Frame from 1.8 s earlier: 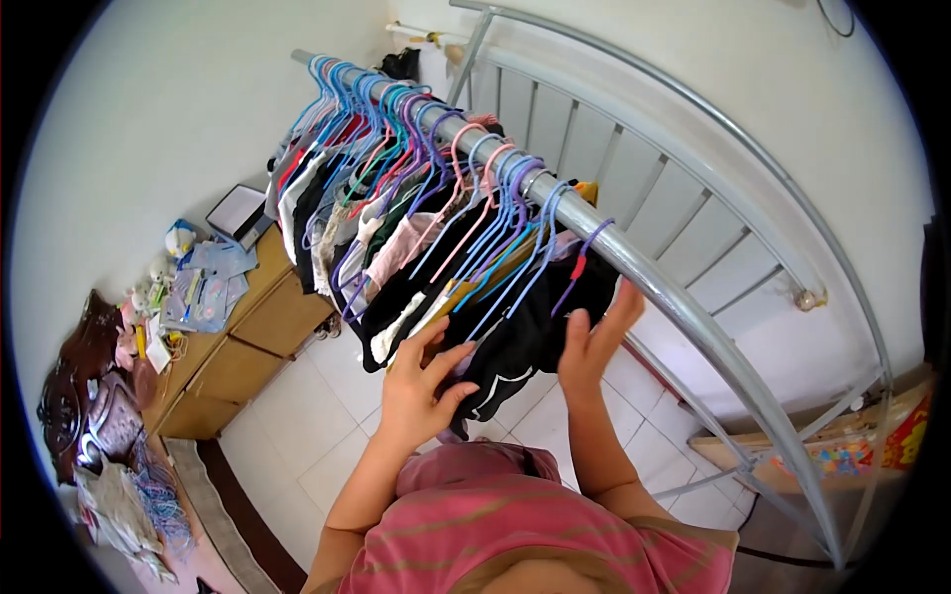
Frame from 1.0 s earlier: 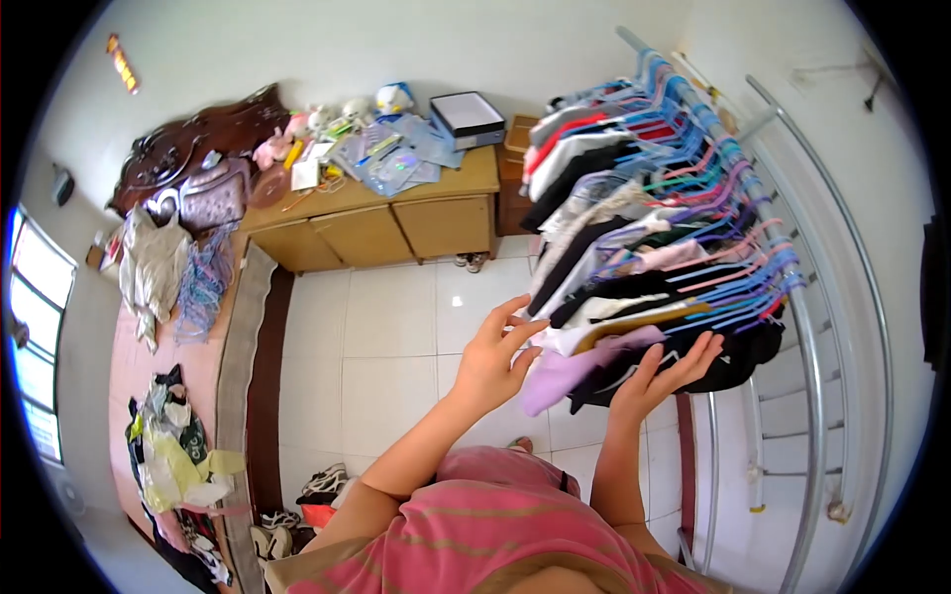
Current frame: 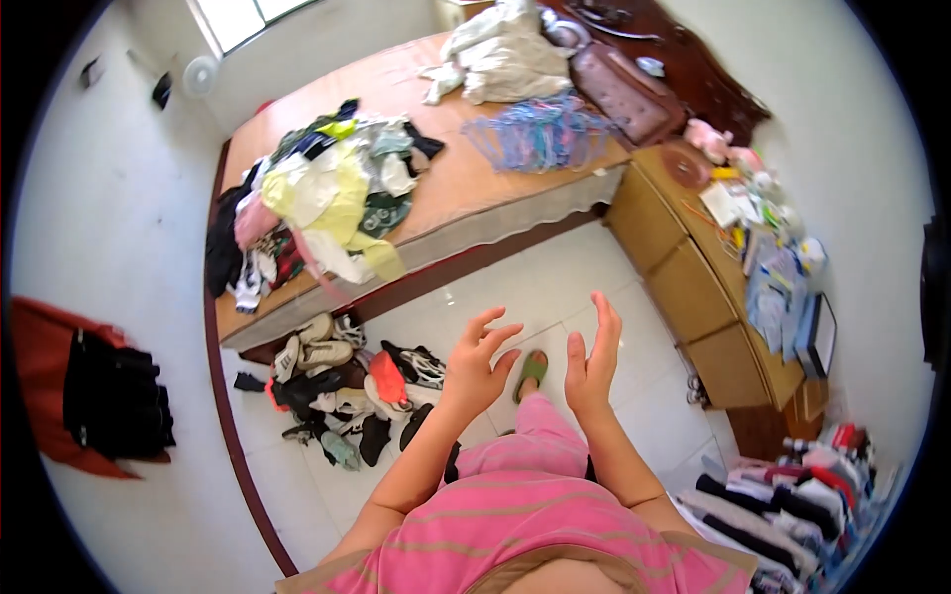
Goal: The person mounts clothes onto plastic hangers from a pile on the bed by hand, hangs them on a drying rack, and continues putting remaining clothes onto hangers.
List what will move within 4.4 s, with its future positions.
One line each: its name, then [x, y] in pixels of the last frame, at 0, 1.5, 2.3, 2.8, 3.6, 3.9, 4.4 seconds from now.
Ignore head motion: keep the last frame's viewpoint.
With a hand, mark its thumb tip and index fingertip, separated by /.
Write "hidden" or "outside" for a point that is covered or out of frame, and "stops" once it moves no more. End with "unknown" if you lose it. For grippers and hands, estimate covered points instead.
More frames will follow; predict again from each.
teal diamond-patterned shorts: [302, 143] [302, 143] [302, 143] [345, 162] [360, 149] [383, 150] [395, 150]
lime green and navy jacket: [327, 135] [327, 135] [340, 155] [400, 162] [425, 142] stops
left hand: [516, 350]/[518, 327] [330, 145]/[324, 133] [316, 141]/[311, 147] [363, 131]/[368, 135] [388, 96]/[385, 95] [380, 114]/[386, 120] [403, 99]/[405, 101]
right hand: [577, 332]/[601, 295] [343, 136]/[349, 123] [342, 164]/[346, 160] [372, 129]/[373, 138] [373, 87]/[375, 95] [392, 77]/[388, 81] [412, 105]/[417, 99]

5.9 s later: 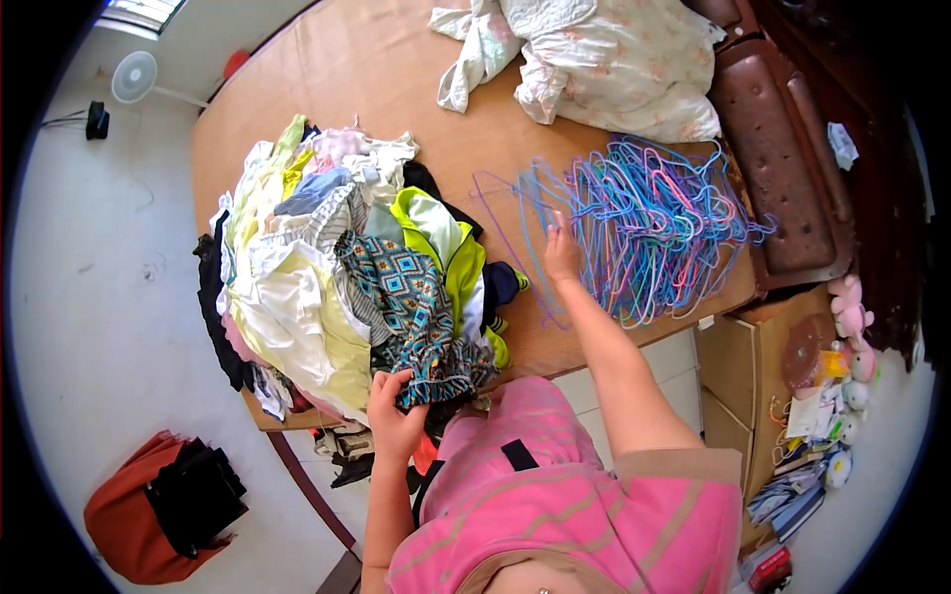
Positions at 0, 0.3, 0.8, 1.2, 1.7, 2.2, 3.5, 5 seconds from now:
teal diamond-patterned shorts: [412, 319] [399, 326] [376, 347] [382, 352] [347, 280] [378, 311] [344, 110] [370, 179]
lime green and navy jacket: [453, 260] [453, 260] [453, 260] [453, 260] [453, 260] [453, 260] [443, 271] [462, 337]
blue plastic hanger: [553, 223] [560, 234] [556, 250] [452, 387] [409, 398] [404, 297] [330, 158] [435, 242]
purple plastic hanger: [513, 245] [513, 245] [513, 245] [513, 245] hidden hidden hidden [539, 264]
left hand: [422, 396]/[410, 374] [408, 390]/[401, 367] [370, 363]/[358, 352] [337, 303]/[343, 299] [363, 342]/[343, 320] [425, 390]/[407, 365] [428, 334]/[424, 320] [415, 334]/[408, 333]
right hand: [545, 227]/[551, 212] [567, 238]/[566, 230] [572, 263]/[575, 255] [468, 395]/[456, 378] [453, 350]/[429, 332] [407, 309]/[397, 292] [349, 166]/[334, 152] [531, 268]/[535, 253]

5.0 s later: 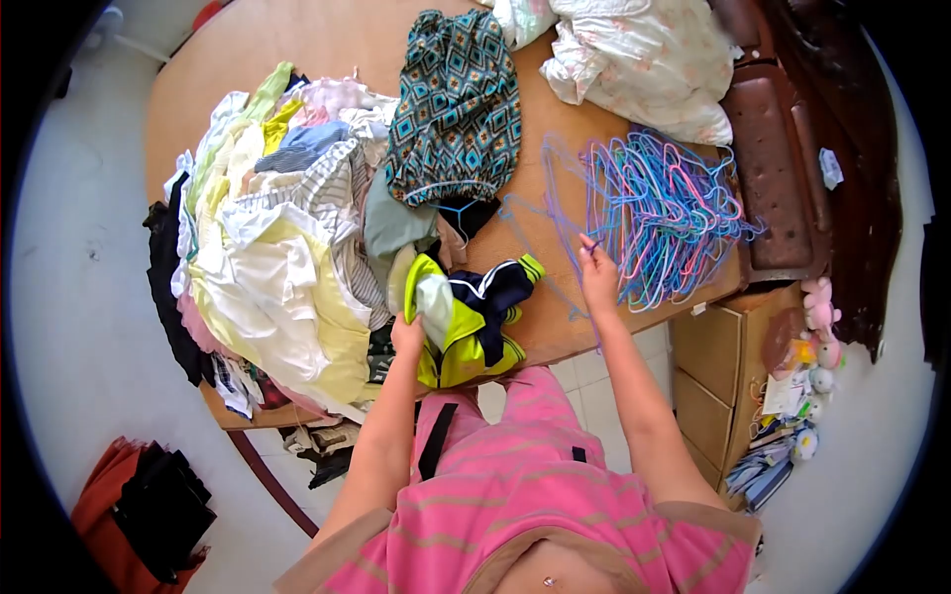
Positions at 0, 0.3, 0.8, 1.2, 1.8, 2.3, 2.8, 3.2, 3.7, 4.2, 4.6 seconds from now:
lime green and navy jacket: [464, 319] [459, 327] [458, 371] [493, 519] [418, 546] [472, 444] [463, 576] [478, 453] outside [416, 107] [423, 114]
purple plastic hanger: [572, 245] [582, 244] [569, 447] [562, 549] outside outside outside [596, 457] outside [426, 223] [422, 224]
left hand: [421, 317]/[411, 316] [413, 322]/[412, 316] [399, 329]/[391, 306] [478, 496]/[496, 504] [364, 480]/[327, 504] [492, 449]/[478, 420] [356, 448]/[283, 456] [388, 414]/[372, 404] [390, 377]/[384, 368] [347, 353]/[337, 346] [339, 333]/[312, 319]
right hand: [583, 249]/[584, 234] [602, 291]/[604, 272] [612, 428]/[601, 405] [576, 468]/[575, 444] [544, 591]/[535, 561] [562, 583]/[581, 536] outside [561, 363]/[557, 326] outside [447, 220]/[434, 199] [571, 232]/[577, 223]

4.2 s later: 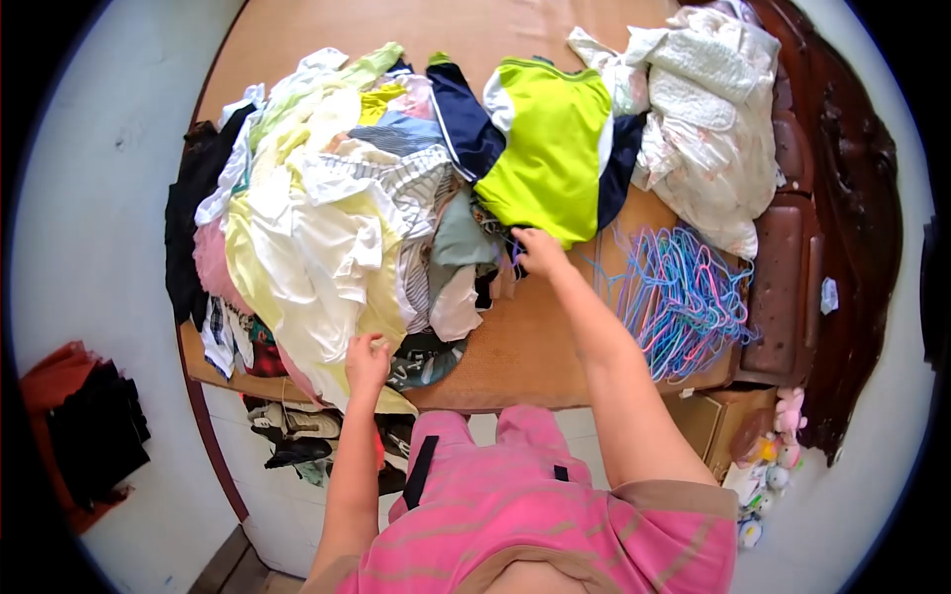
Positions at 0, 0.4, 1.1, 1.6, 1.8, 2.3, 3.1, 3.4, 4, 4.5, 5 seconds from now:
white T-shirt with bear print: [312, 260] [312, 260] [326, 250] [508, 343] [524, 376] [538, 384] [533, 298] [612, 286] [625, 291] [639, 305] [564, 352]
blue plastic hanger: [579, 297] [579, 297] [585, 300] [561, 321] [539, 337] [615, 384] [579, 397] [608, 398] [619, 360] [632, 366] [612, 326]
left hand: [387, 347]/[378, 337] [382, 325]/[360, 302] [360, 286]/[351, 285] [513, 358]/[525, 346] [534, 393]/[548, 369] [524, 381]/[530, 369] [545, 369]/[545, 357] [517, 366]/[512, 353] [519, 374]/[514, 360] [536, 391]/[532, 369] [546, 372]/[543, 336]
right hand: [520, 255]/[514, 232] [608, 298]/[614, 292] [595, 305]/[587, 303] [549, 375]/[563, 351] [544, 387]/[557, 364] [620, 401]/[627, 380] [605, 386]/[604, 359] [705, 356]/[685, 345] [715, 309]/[698, 318] [720, 332]/[701, 328] [599, 353]/[600, 332]

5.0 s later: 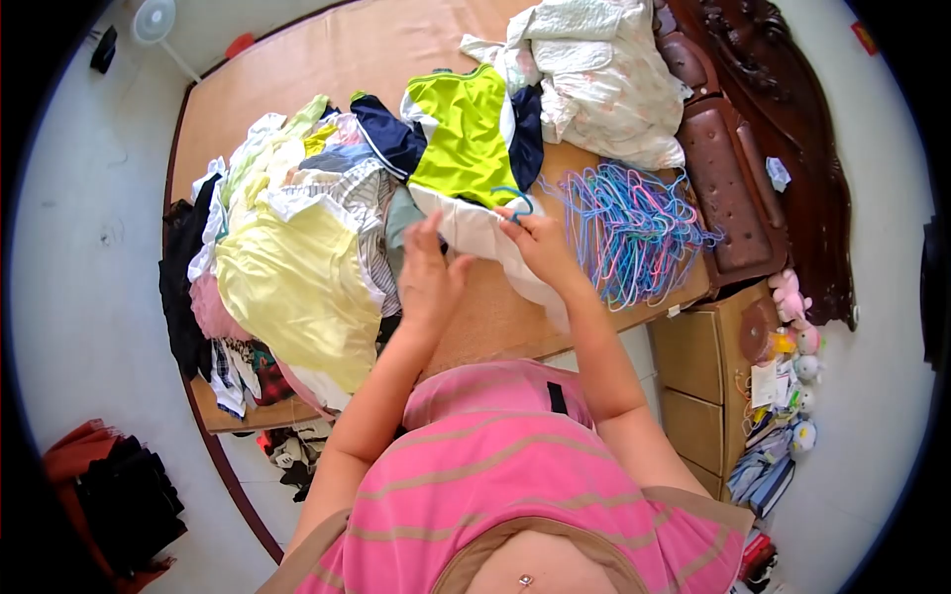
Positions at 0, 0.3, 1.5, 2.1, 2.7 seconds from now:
teal diamond-patterned shorts: [461, 211] [461, 211] hidden hidden [572, 223]
lime green and navy jacket: [458, 134] [458, 134] [458, 134] [458, 134] [478, 148]
white T-shirt with bear print: [483, 245] [473, 280] [453, 132] [461, 162] [541, 93]
blue plastic hanger: [469, 223] [469, 223] hidden hidden [615, 177]
purple plastic hanger: [447, 212] [447, 212] [447, 212] [447, 212] [631, 143]
blue plastic hanger: [510, 208] [527, 247] [461, 218] [452, 231] [633, 185]
left hand: [466, 256]/[439, 212] [426, 254]/[430, 239] [429, 317]/[426, 303] [460, 328]/[459, 317] [515, 313]/[522, 296]
right hand: [500, 225]/[501, 215] [521, 262]/[510, 250] [471, 215]/[463, 210] [463, 231]/[460, 230] [610, 185]/[612, 208]

